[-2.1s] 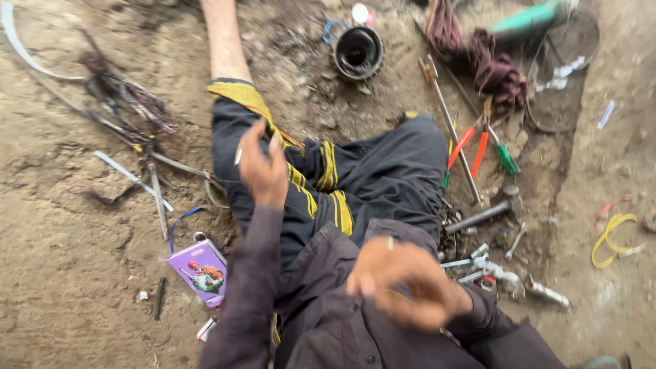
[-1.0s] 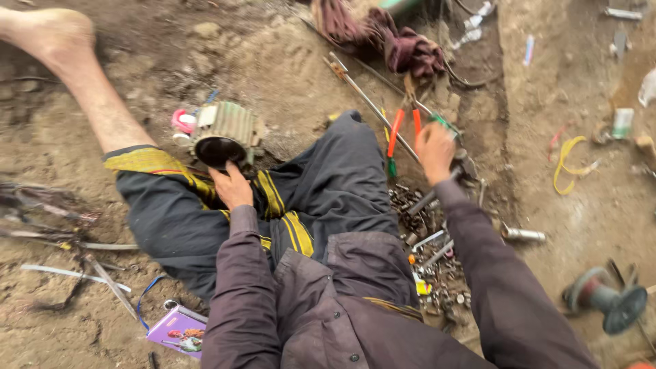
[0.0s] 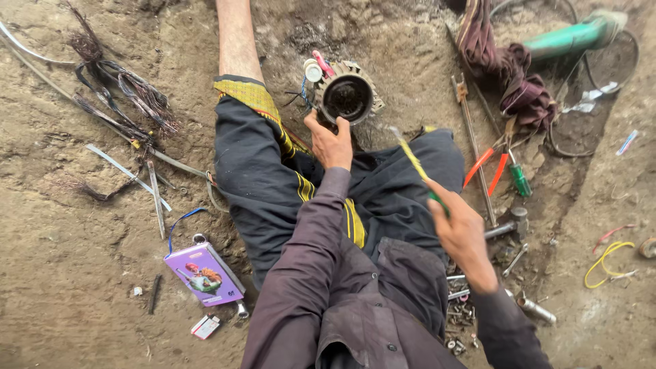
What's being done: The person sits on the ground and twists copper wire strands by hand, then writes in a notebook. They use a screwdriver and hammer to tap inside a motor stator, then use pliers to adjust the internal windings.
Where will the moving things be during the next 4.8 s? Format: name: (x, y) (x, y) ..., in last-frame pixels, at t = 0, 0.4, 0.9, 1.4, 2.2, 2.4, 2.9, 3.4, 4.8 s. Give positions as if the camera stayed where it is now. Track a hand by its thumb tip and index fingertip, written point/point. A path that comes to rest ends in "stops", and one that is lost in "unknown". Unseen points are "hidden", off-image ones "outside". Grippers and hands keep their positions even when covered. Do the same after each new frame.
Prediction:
motor stator housing: (346, 94) (342, 86) (343, 86) (344, 86) (345, 85) (346, 81) (346, 81) (360, 47) (329, 107)
screwdriver with yellow shaft and green handle: (423, 176) (399, 129) (377, 133) (363, 138) (389, 144) (390, 136) (416, 145) (431, 170) (414, 165)
left hand: (342, 112)/(313, 105) (332, 113)/(303, 102) (330, 109)/(313, 90) (332, 109)/(315, 90) (341, 111)/(313, 85) (366, 126)/(318, 74) (361, 107)/(334, 39) (379, 35)/(365, 5) (354, 135)/(321, 119)
right hand: (433, 201)/(435, 177) (411, 148)/(408, 131) (390, 146)/(386, 134) (375, 159)/(373, 145) (398, 161)/(399, 141) (402, 152)/(401, 134) (420, 166)/(423, 147) (432, 193)/(434, 174) (419, 195)/(417, 176)

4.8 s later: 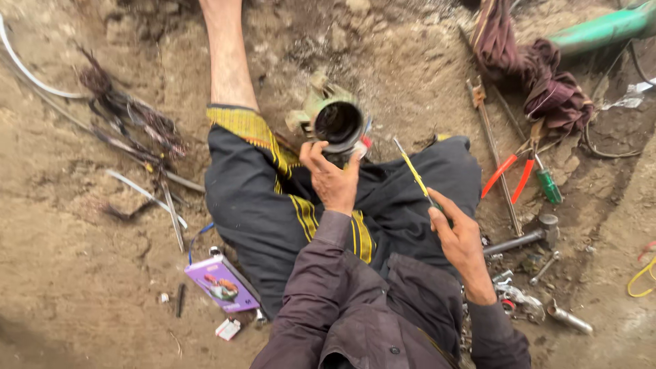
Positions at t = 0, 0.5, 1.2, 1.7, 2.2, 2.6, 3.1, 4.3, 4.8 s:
motor stator housing: (334, 120) (333, 120) (322, 130) (324, 134) (320, 136) (323, 134) (326, 134) (340, 109) (331, 133)
screwdriver with yellow shaft and green handle: (421, 184) (392, 176) (390, 184) (384, 187) (375, 171) (363, 158) (362, 166) (380, 143) (371, 180)
left hand: (361, 147)/(325, 134) (329, 152)/(296, 142) (301, 129)/(297, 107) (313, 150)/(295, 139) (311, 160)/(290, 142) (323, 152)/(316, 143) (330, 157)/(323, 152) (318, 89)/(317, 84) (297, 123)/(301, 108)
right hand: (430, 211)/(429, 190) (407, 202)/(407, 180) (403, 207)/(405, 187) (398, 211)/(399, 188) (387, 190)/(385, 173) (378, 171)/(385, 170) (373, 185)/(373, 171) (383, 161)/(381, 140) (381, 194)/(382, 178)

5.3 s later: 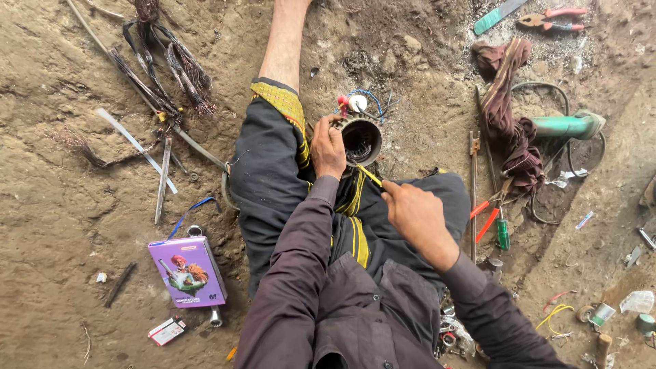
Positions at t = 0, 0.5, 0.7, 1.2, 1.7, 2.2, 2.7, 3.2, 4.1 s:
screwdriver with yellow shaft and green handle: (377, 181) (368, 183) (374, 178) (371, 177) (369, 179) (382, 173) (394, 167) (387, 160) (386, 178)
left hand: (333, 123)/(338, 113) (329, 120)/(335, 112) (331, 116)/(335, 112) (334, 111)/(333, 108) (332, 107)/(331, 104) (332, 11)/(331, 12) (332, 97)/(331, 95) (352, 105)/(339, 102) (361, 100)/(346, 97)
right hand: (385, 194)/(386, 185) (373, 206)/(372, 186) (387, 195)/(383, 181) (382, 191)/(377, 179) (378, 199)/(376, 183) (371, 200)/(375, 172) (404, 181)/(404, 175) (400, 181)/(398, 171) (392, 194)/(390, 183)

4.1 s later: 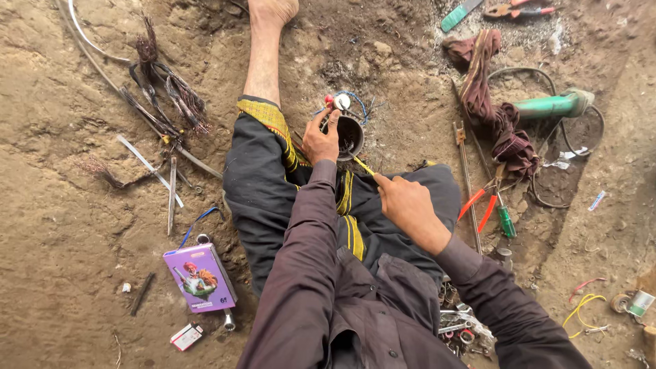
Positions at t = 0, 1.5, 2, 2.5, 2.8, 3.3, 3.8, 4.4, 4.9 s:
screwdriver with yellow shaft and green handle: (372, 173) (365, 159) (361, 166) (356, 168) (356, 166) (357, 169) (360, 173) (363, 173) (356, 174)
left hand: (339, 104)/(328, 103) (332, 100)/(330, 91) (322, 104)/(324, 96) (331, 106)/(322, 100) (330, 107)/(322, 101) (331, 108)/(322, 104) (335, 102)/(326, 101) (332, 104)/(326, 101) (331, 106)/(324, 103)
right hand: (379, 188)/(377, 177) (368, 160)/(367, 155) (366, 176)/(366, 169) (361, 175)/(360, 170) (361, 172)/(362, 171) (363, 178)/(363, 170) (364, 184)/(363, 173) (371, 187)/(371, 175) (359, 190)/(361, 177)

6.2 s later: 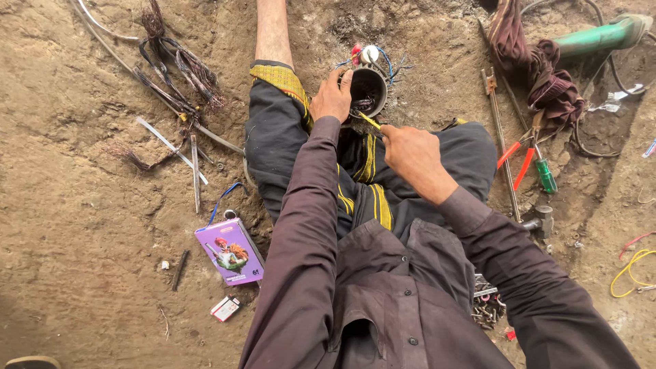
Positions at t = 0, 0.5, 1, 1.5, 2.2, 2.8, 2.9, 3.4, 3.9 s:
screwdriver with yellow shaft and green handle: (376, 125) (355, 129) (386, 134) (385, 138) (385, 113) (410, 124) (429, 148) (377, 150) (374, 142)
left hand: (352, 65)/(342, 63) (354, 68)/(346, 64) (351, 68)/(342, 64) (344, 71)/(334, 70) (345, 69)/(335, 68) (339, 71)/(337, 65) (332, 77)/(333, 69) (372, 152)/(380, 154) (374, 140)/(383, 138)
right hand: (383, 138)/(383, 129) (344, 152)/(353, 129) (393, 155)/(394, 137) (390, 155)/(395, 144) (384, 112)/(393, 101) (417, 119)/(422, 114) (440, 149)/(439, 160) (382, 163)/(375, 157) (381, 151)/(368, 151)

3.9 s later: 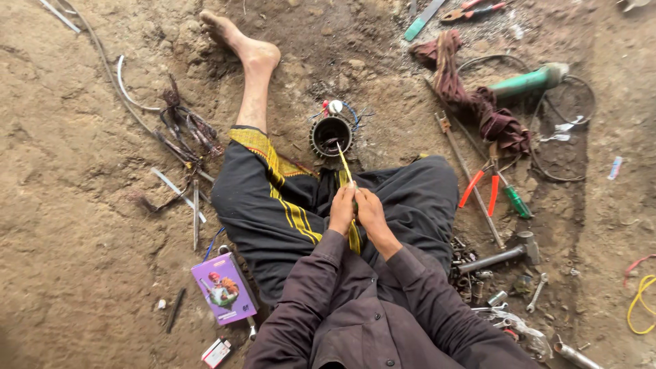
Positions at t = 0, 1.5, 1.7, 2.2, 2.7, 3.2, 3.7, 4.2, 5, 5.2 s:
screwdriver with yellow shaft and green handle: (348, 174) (321, 177) (321, 176) (313, 169) (319, 169) (336, 175) (342, 174) stops
metal hammer: (504, 255) (504, 255) (504, 255) (504, 255) (505, 256) (506, 220) (349, 141) (358, 130) (351, 128) (350, 135)
left hand: (350, 174)/(359, 173) (322, 176)/(320, 202) (318, 179)/(327, 201) (310, 173)/(314, 193) (317, 172)/(323, 186) (336, 182)/(343, 200) (341, 179)/(350, 192) (343, 174)/(352, 188) stops
right hand: (351, 179)/(342, 181) (364, 180)/(356, 177) (469, 181)/(473, 177) (485, 211)/(494, 206) (501, 234)/(494, 240) (490, 229)/(489, 230) (356, 158)/(363, 167) (365, 148)/(371, 159) (359, 142)/(361, 153) (355, 148)/(362, 159)

